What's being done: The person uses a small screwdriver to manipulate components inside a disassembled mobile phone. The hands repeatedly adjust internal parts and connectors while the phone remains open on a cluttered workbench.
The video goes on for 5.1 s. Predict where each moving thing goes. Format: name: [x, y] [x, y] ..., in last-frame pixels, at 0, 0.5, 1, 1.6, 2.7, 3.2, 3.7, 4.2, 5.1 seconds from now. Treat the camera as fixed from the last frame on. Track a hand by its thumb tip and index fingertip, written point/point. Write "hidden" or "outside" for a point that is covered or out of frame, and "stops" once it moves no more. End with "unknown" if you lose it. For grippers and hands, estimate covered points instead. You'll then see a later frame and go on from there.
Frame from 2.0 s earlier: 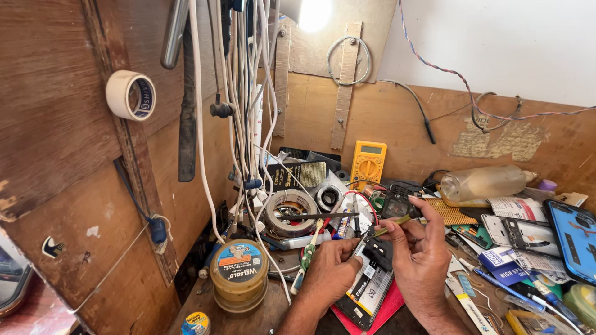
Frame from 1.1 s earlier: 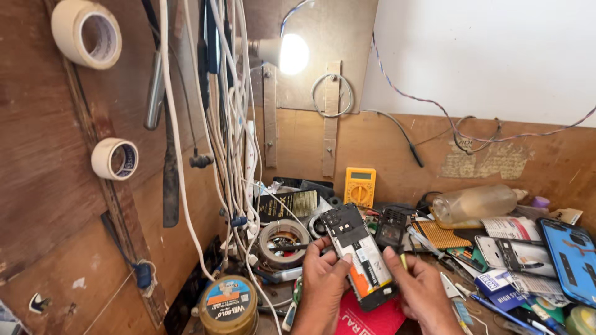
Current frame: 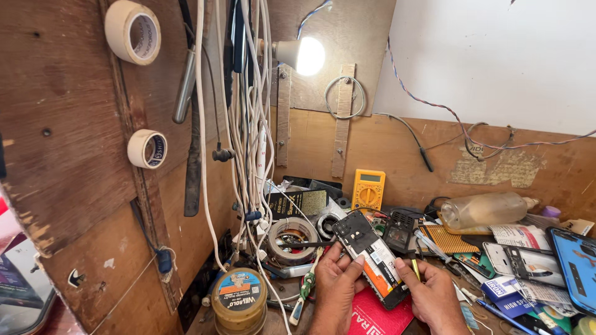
opened smartphone with exposed battery: [372, 259] [375, 268] [379, 274] [371, 277] [372, 283] [373, 290] [374, 291] [375, 291] [379, 292]
small yellow screwdriver with black cap: [415, 269] [438, 241] [391, 230] [372, 229] [367, 232] [369, 237] [371, 237] stops
left hand: [363, 256]/[357, 235] [359, 259]/[358, 241] [365, 263]/[365, 244] [363, 264]/[363, 246] [365, 272]/[369, 253] [368, 273]/[373, 259] [369, 275]/[373, 261] [369, 276]/[374, 260] [370, 277]/[374, 271]
right hand: [400, 262]/[397, 272] [430, 245]/[426, 233] [388, 229]/[400, 214] [369, 232]/[386, 204] [361, 244]/[374, 212] [363, 244]/[373, 213] [359, 242]/[376, 211] [363, 246]/[376, 214] [365, 237]/[380, 207]

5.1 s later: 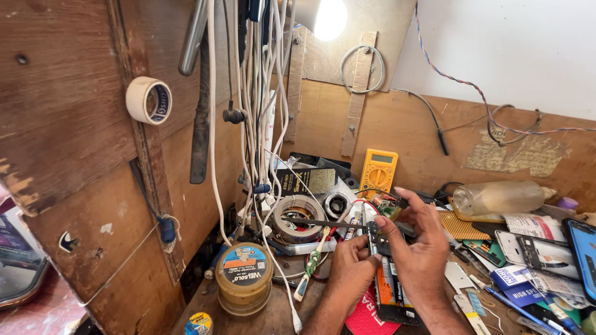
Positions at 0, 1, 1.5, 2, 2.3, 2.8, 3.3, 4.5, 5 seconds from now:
small yellow screwdriver with black cap: [392, 217] [396, 217] [395, 219] [404, 220] [415, 218] [396, 239] [390, 240] [401, 231] [414, 211]
left hand: [381, 258]/[384, 252] [382, 258]/[387, 244] [381, 259]/[388, 244] [382, 258]/[388, 244] [382, 257]/[390, 244] [377, 259]/[382, 252] [378, 259]/[386, 246] [380, 255]/[380, 243] [381, 255]/[386, 237]
right hand: [382, 219]/[400, 189] [394, 220]/[409, 192] [392, 219]/[411, 187] [402, 224]/[429, 189] [415, 224]/[439, 192] [382, 243]/[390, 240] [382, 244]/[388, 240] [392, 237]/[395, 234] [408, 218]/[401, 211]

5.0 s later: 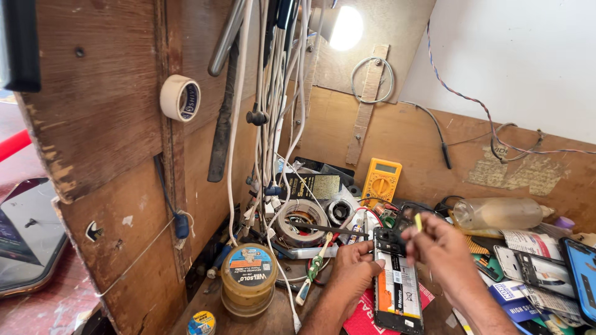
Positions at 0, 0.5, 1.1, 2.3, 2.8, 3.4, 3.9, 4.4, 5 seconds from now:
opened smartphone with exposed battery: [395, 279] [396, 285] [393, 285] [392, 287] [391, 286] [392, 286] [394, 277] [393, 270] [404, 263]
small yellow screwdriver with black cap: [418, 224] [415, 231] [405, 234] [402, 232] [401, 230] [421, 235] [446, 262] [426, 263] [440, 264]
left hand: [383, 266]/[389, 248] [383, 269]/[393, 258] [383, 269]/[390, 257] [383, 270]/[385, 257] [381, 269]/[386, 261] [381, 270]/[390, 258] [379, 262]/[383, 240] [377, 257]/[376, 233] [404, 282]/[404, 262]
right hand: [413, 230]/[405, 223] [416, 230]/[438, 209] [401, 236]/[424, 212] [403, 225]/[415, 203] [404, 228]/[420, 200] [427, 234]/[449, 206] [447, 244]/[445, 238] [405, 257]/[403, 270] [421, 254]/[418, 263]

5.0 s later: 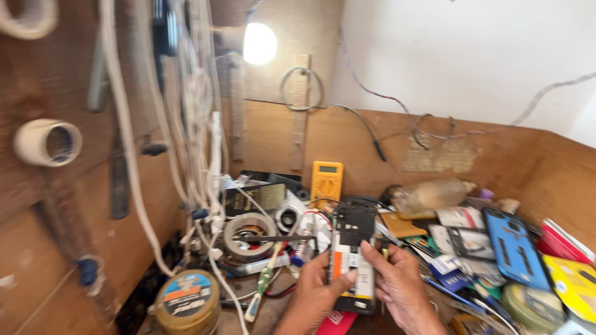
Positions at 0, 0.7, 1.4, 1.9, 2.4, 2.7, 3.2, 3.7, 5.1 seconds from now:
opened smartphone with exposed battery: [354, 259] [360, 261] [331, 244] [332, 259] [331, 262] [333, 264] [334, 268] [331, 275] [330, 287]
small yellow screwdriver with black cap: [385, 253] [407, 295] [420, 288] [404, 302] [402, 278] [420, 269] [413, 251] [383, 258] [377, 290]
left hand: [355, 276]/[354, 257] [353, 279]/[366, 263] [327, 249]/[329, 232] [327, 260]/[328, 244] [327, 262]/[329, 246] [329, 266]/[330, 253] [329, 262]/[329, 248] [333, 269]/[327, 252] [332, 271]/[319, 244]
right hand: [367, 247]/[366, 256] [419, 304]/[394, 266] [419, 287]/[408, 269] [381, 317]/[393, 310] [388, 284]/[400, 280] [408, 267]/[416, 270] [410, 257]/[406, 252] [397, 267]/[396, 264] [369, 293]/[365, 272]

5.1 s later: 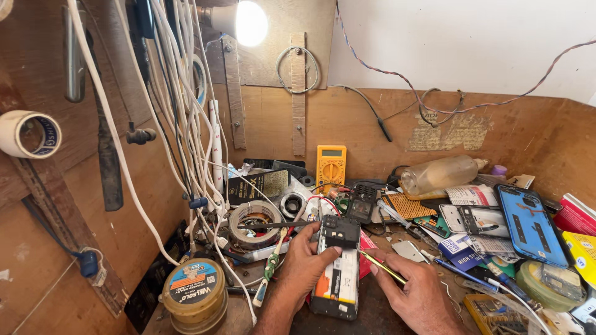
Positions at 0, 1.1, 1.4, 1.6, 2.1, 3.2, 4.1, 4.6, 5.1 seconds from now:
small yellow screwdriver with black cap: [385, 268] [379, 269] [377, 270] [379, 271] [378, 270] [377, 274] [377, 267] [395, 251] [390, 214]
left hand: [338, 251]/[325, 226] [336, 236]/[333, 236] [338, 240]/[337, 238] [338, 239]/[337, 236] [339, 239]/[341, 237] [331, 239]/[341, 238] [329, 238]/[336, 230] [332, 235]/[336, 239] [323, 226]/[333, 246]
right hand: [376, 271]/[372, 251] [367, 271]/[365, 252] [368, 269]/[367, 254] [367, 270]/[365, 256] [367, 265]/[367, 259] [366, 273]/[364, 261] [369, 266]/[371, 253] [389, 255]/[385, 235] [388, 216]/[384, 221]

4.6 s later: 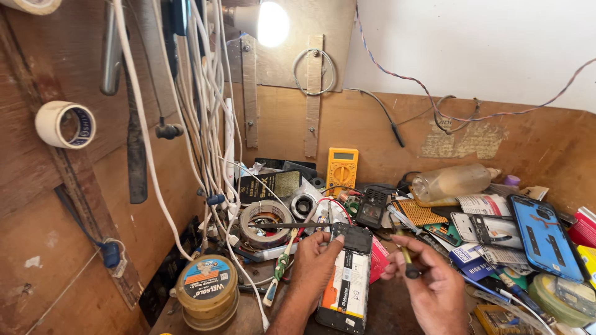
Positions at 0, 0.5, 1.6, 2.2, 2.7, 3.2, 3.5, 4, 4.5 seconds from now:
small yellow screwdriver with black cap: [406, 258] [402, 220] [389, 226] [377, 229] stops
left hand: [342, 238]/[345, 242] [334, 228]/[342, 249] [350, 261]/[352, 243] stops
right hand: [400, 261]/[396, 240] [401, 222]/[396, 226] [381, 232]/[413, 198] [368, 239]/[389, 207] [371, 241]/[387, 203] [363, 237]/[381, 202] [370, 238]/[383, 203] [362, 235]/[382, 201] [366, 241]/[382, 206]

